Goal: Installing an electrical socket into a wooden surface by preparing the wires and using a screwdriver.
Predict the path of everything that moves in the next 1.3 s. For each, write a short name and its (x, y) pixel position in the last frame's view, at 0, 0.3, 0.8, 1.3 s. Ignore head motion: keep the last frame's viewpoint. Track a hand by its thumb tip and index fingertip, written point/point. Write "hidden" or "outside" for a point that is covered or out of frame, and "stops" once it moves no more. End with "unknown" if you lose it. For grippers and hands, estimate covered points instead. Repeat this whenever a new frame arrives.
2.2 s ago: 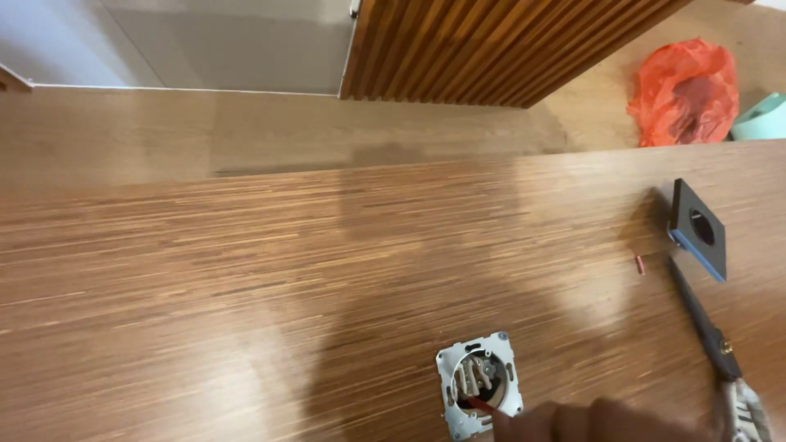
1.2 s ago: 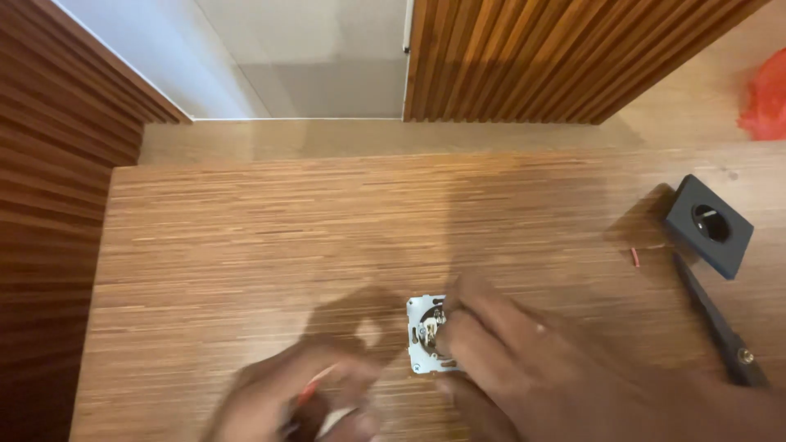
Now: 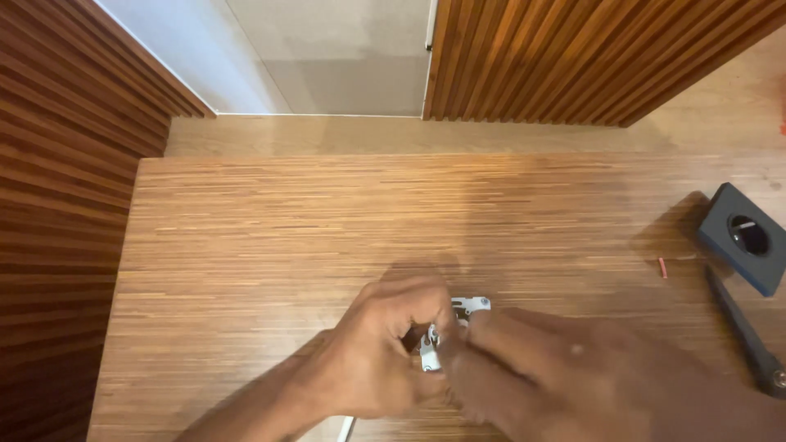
metal socket mechanism: (450, 331) (450, 334) (440, 354) (438, 342)
left hand: (462, 378)/(452, 343) (469, 384)/(450, 347) (455, 377)/(484, 327) (460, 388)/(478, 298)
right hand: (496, 419)/(482, 367) (479, 413)/(469, 345) outside/(455, 391) (460, 426)/(465, 384)

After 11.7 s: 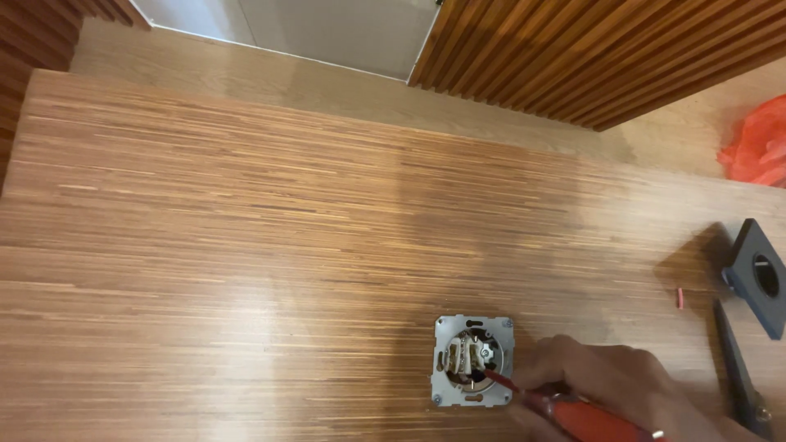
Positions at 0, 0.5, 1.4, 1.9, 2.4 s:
metal socket mechanism: (473, 361) (473, 361) (485, 387) (492, 402) hidden
red tester screwdriver: (567, 414) (546, 400) (529, 400) (538, 419) (554, 414)
right hand: (525, 408)/(523, 385) (506, 398)/(488, 368) (494, 391)/(500, 344) (508, 422)/(508, 378) (516, 414)/(517, 380)

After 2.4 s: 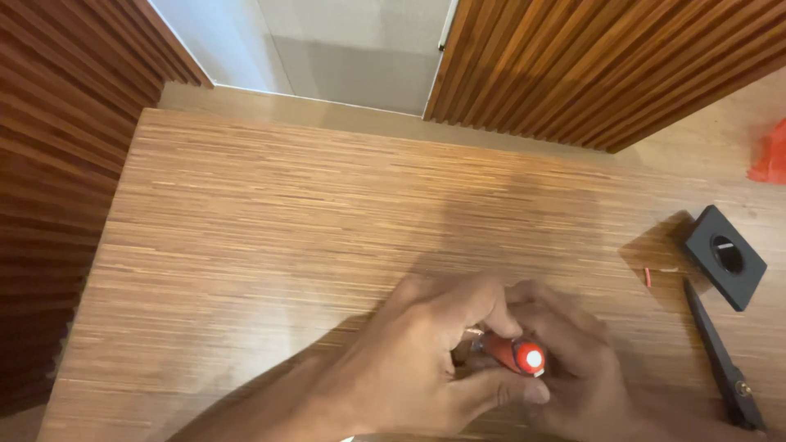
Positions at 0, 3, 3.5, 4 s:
metal socket mechanism: hidden (461, 330) (450, 313) (458, 318)
red tester screwdriver: (510, 351) (468, 356) (484, 338) (624, 409)
right hand: (488, 366)/(487, 335) (502, 347)/(487, 346) (498, 339)/(474, 317) (588, 390)/(583, 366)

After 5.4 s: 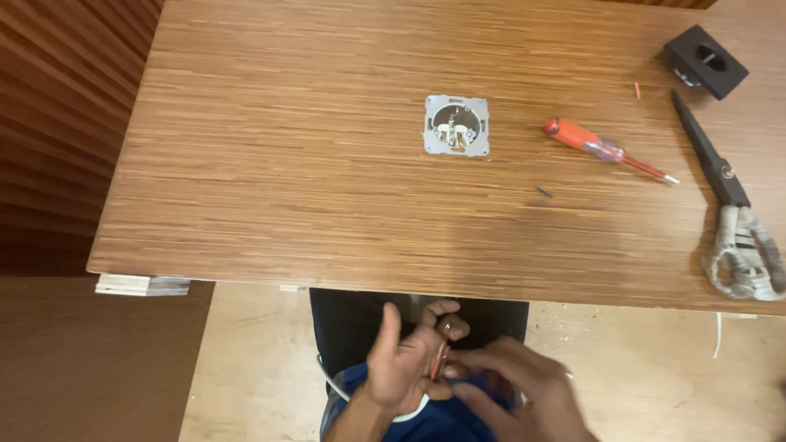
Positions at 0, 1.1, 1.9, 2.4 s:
white cable with stripped wires: (418, 408) (435, 337) (433, 275) (435, 266)
left hand: (384, 303)/(457, 309) (432, 193)/(444, 134) (474, 263)/(446, 271) (464, 259)/(445, 261)
right hand: (466, 387)/(467, 357) (519, 299)/(521, 296) (517, 248)/(511, 245) (530, 260)/(529, 246)

